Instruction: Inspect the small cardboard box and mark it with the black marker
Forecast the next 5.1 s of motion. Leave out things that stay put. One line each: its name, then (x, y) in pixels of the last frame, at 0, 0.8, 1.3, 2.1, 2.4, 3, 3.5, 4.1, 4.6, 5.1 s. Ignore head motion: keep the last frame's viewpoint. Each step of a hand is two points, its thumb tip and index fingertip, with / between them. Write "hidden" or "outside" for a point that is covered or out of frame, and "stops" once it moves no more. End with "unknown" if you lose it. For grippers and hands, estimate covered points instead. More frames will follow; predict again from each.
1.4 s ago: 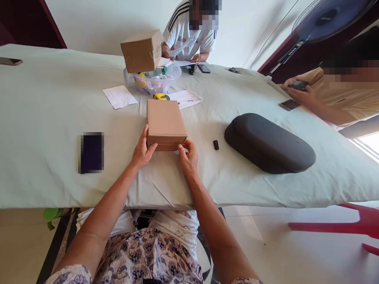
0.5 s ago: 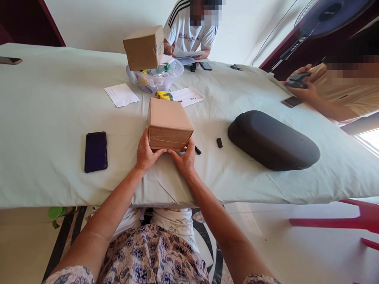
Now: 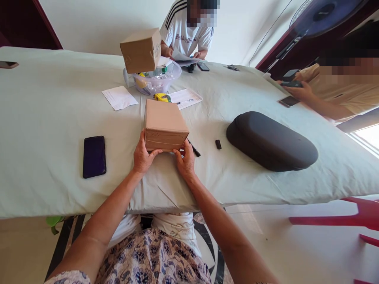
small cardboard box: (165, 125) (165, 127) (164, 127) (163, 123) (172, 120) (165, 122) (166, 125) (164, 125) (171, 129) (178, 134)
black marker: (195, 149) (195, 149) (195, 149) (195, 149) (195, 149) (203, 156) (214, 155) stops
left hand: (161, 149)/(143, 129) (161, 147)/(145, 133) (162, 144)/(144, 124) (149, 138)/(137, 122) (162, 146)/(156, 131) (145, 137)/(142, 126) (144, 137)/(141, 127) (144, 136)/(143, 128) (151, 143)/(145, 128) (172, 164)/(166, 137)
right hand: (175, 150)/(181, 136) (178, 145)/(179, 144) (178, 147)/(189, 134) (164, 146)/(163, 135) (166, 145)/(158, 135) (189, 145)/(192, 139) (202, 131)/(201, 127) (181, 131)/(180, 123) (197, 131)/(197, 125) (214, 129)/(211, 123)

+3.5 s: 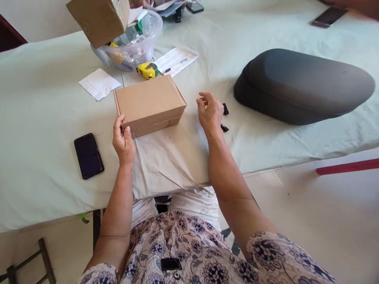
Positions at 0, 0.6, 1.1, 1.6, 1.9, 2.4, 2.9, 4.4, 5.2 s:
small cardboard box: (150, 105) (148, 106) (157, 108) (166, 113) (154, 106) (159, 104) (157, 105) (155, 116) (147, 108)
left hand: (128, 127)/(123, 115) (127, 125)/(125, 117) (137, 132)/(127, 116) (164, 150)/(152, 120) (144, 140)/(122, 112) (149, 136)/(124, 113) (148, 134)/(124, 113) (155, 152)/(121, 120) (138, 134)/(115, 114)
right hand: (199, 100)/(197, 95) (169, 108)/(169, 98) (190, 102)/(190, 95) (210, 94)/(206, 86) (171, 119)/(179, 90) (163, 119)/(175, 97) (184, 108)/(176, 94) (185, 124)/(186, 86) (178, 114)/(177, 113)

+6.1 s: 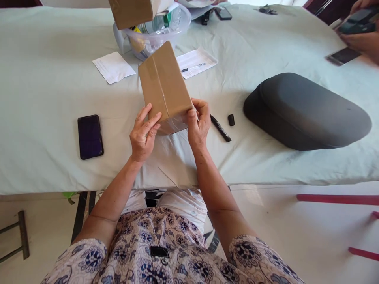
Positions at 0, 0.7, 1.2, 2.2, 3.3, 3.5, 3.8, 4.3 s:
small cardboard box: (166, 88) (160, 90) (167, 78) (172, 90) (167, 94) (166, 94) (165, 89) (166, 87)
left hand: (157, 127)/(159, 114) (140, 115)/(141, 113) (144, 123)/(141, 106) (152, 122)/(148, 111) (137, 93)/(142, 77) (143, 98)/(145, 81) (153, 118)/(145, 103) (155, 94)/(131, 73)
right hand: (190, 111)/(188, 101) (192, 109)/(184, 114) (186, 119)/(178, 107) (193, 106)/(183, 114) (177, 118)/(179, 105) (176, 117)/(180, 100) stops

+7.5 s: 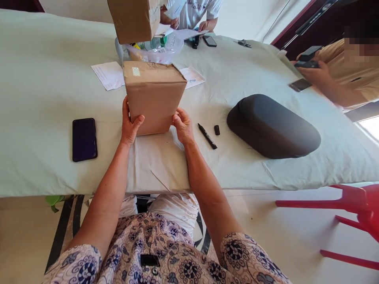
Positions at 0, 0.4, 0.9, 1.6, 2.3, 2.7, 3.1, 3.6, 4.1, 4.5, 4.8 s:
small cardboard box: (153, 97) (130, 90) (138, 95) (162, 87) (171, 88) (167, 90) (155, 93) (152, 95) (148, 94) (160, 109) (161, 110)
left hand: (142, 119)/(129, 95) (116, 111)/(121, 98) (125, 113)/(125, 105) (151, 123)/(135, 102) (161, 129)/(153, 108) (161, 129)/(153, 108) (153, 124)/(134, 103) (167, 133)/(123, 101) (153, 127)/(118, 100) (151, 128)/(133, 100) (155, 130)/(135, 99)
right hand: (173, 115)/(169, 107) (165, 124)/(161, 111) (162, 131)/(167, 105) (163, 121)/(170, 113) (180, 102)/(205, 76) (171, 93)/(187, 83) (174, 96)/(171, 93) (165, 105)/(163, 108) (173, 106)/(183, 92) (152, 102)/(169, 81) (157, 98)/(169, 85)

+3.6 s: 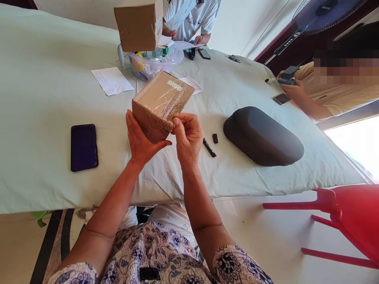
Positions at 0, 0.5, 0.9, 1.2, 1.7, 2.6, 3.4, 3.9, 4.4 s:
small cardboard box: (161, 106) (155, 105) (168, 121) (169, 121) (167, 120) (172, 121) (172, 116) (171, 117) hidden
black marker: (209, 148) (209, 148) (209, 148) (209, 148) (211, 145) (215, 139) (189, 146) (224, 133) (198, 132)
left hand: (172, 143)/(130, 110) (161, 138)/(124, 109) (158, 139)/(140, 109) (162, 141)/(142, 109) (157, 136)/(138, 105) (158, 139)/(141, 107) (161, 142)/(141, 108) (161, 142)/(139, 108) unknown
right hand: (175, 118)/(173, 120) (184, 119)/(192, 105) (163, 114)/(180, 94) (167, 110)/(179, 98) (205, 110)/(207, 92) (219, 138)/(223, 127) (171, 141)/(169, 130) (210, 125)/(217, 105) (198, 138)/(194, 125)

